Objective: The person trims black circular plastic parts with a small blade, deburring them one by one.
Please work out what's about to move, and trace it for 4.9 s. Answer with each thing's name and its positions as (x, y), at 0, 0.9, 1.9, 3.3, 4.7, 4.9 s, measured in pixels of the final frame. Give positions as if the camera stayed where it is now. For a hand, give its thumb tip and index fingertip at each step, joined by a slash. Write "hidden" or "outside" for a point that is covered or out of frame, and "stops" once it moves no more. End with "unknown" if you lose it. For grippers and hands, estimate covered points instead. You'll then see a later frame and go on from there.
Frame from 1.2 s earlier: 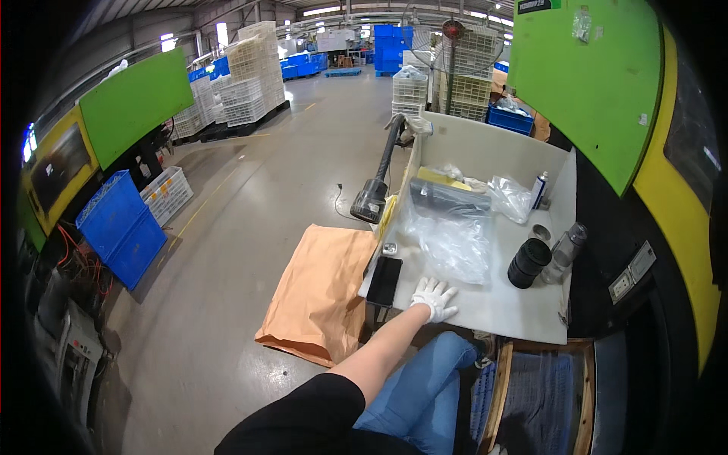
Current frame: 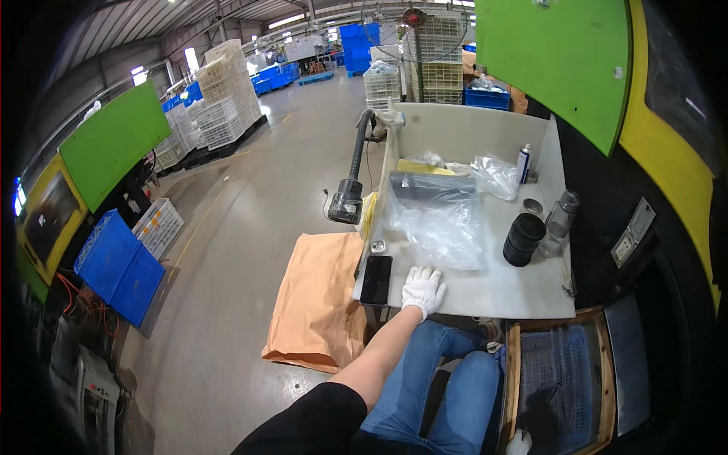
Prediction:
right hand: (519, 427)/(522, 430) (520, 427)/(522, 432) (520, 427)/(522, 431) (521, 427)/(519, 430) (539, 392)/(544, 396) (544, 395)/(541, 401)

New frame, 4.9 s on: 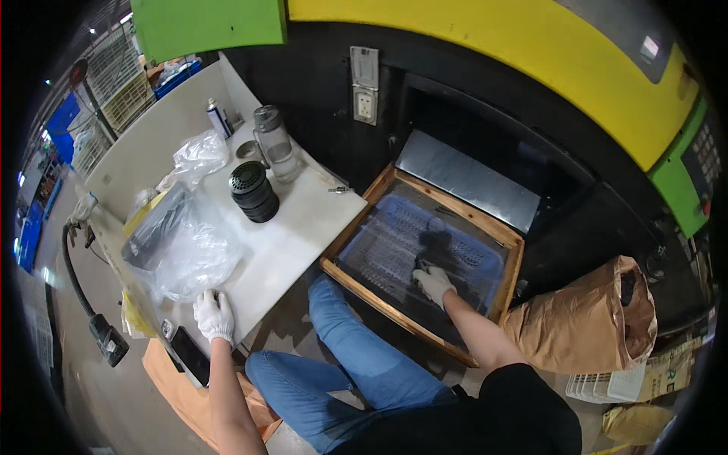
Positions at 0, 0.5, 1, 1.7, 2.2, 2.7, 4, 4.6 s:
small trimming blade: hidden (640, 292) (564, 306) (457, 311) (473, 310) (493, 300) (482, 301) hidden
thin black plastic sprue: (420, 266) (621, 288) hidden hidden hidden hidden hidden hidden
left hand: (222, 295)/(217, 296) (220, 292)/(214, 289) (246, 271)/(248, 266) (371, 280)/(380, 280) (360, 280)/(371, 278) (368, 280)/(371, 276) (409, 303)/(410, 299) (384, 288)/(392, 289)
right hand: (418, 274)/(423, 279) (635, 275)/(629, 282) (560, 268)/(559, 275) (452, 309)/(448, 307) (462, 307)/(460, 305) (480, 294)/(477, 295) (471, 302)/(469, 300) (395, 274)/(411, 252)

